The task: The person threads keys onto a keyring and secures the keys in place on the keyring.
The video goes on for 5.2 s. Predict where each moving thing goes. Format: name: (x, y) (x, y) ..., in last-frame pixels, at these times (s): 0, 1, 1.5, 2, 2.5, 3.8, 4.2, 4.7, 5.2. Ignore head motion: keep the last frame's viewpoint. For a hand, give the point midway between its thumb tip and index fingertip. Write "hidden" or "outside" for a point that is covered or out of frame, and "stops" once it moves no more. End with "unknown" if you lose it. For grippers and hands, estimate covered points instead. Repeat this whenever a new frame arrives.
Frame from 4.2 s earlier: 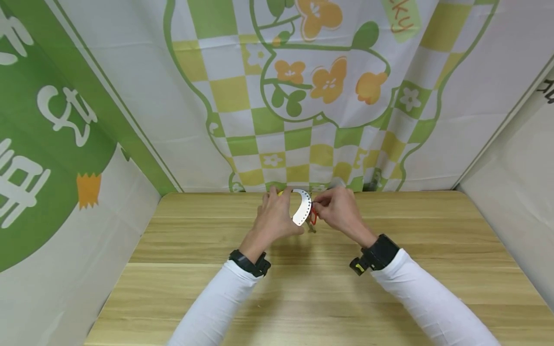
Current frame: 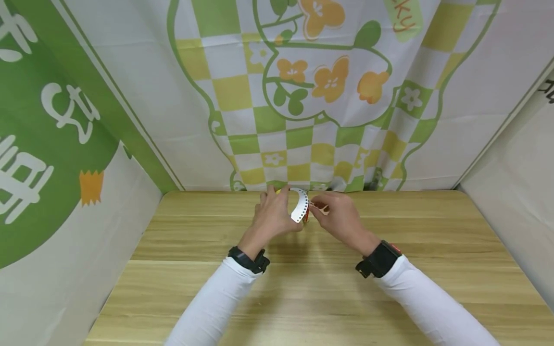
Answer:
key with black tag: hidden (376, 246) (376, 246) (374, 245) (371, 245) (365, 245) (365, 239) (351, 232) (336, 222)
right hand: (303, 206) (366, 239) (376, 244) (364, 239) (362, 241) (361, 230) (355, 224) (343, 217) (331, 207)

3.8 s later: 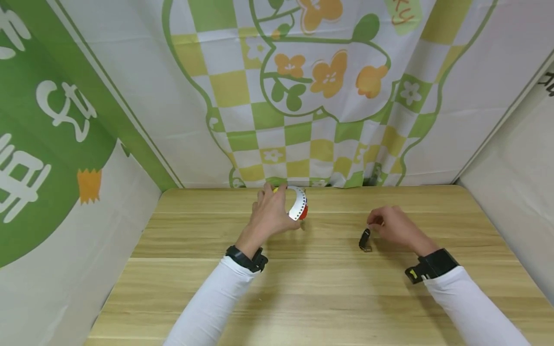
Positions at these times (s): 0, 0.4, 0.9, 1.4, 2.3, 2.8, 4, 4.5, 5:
key with black tag: (364, 240) (364, 234) (350, 228) (335, 218) (316, 225) (314, 228) (310, 226) (312, 223) (310, 220)
right hand: (360, 226) (354, 220) (342, 213) (330, 203) (311, 210) (305, 211) stops

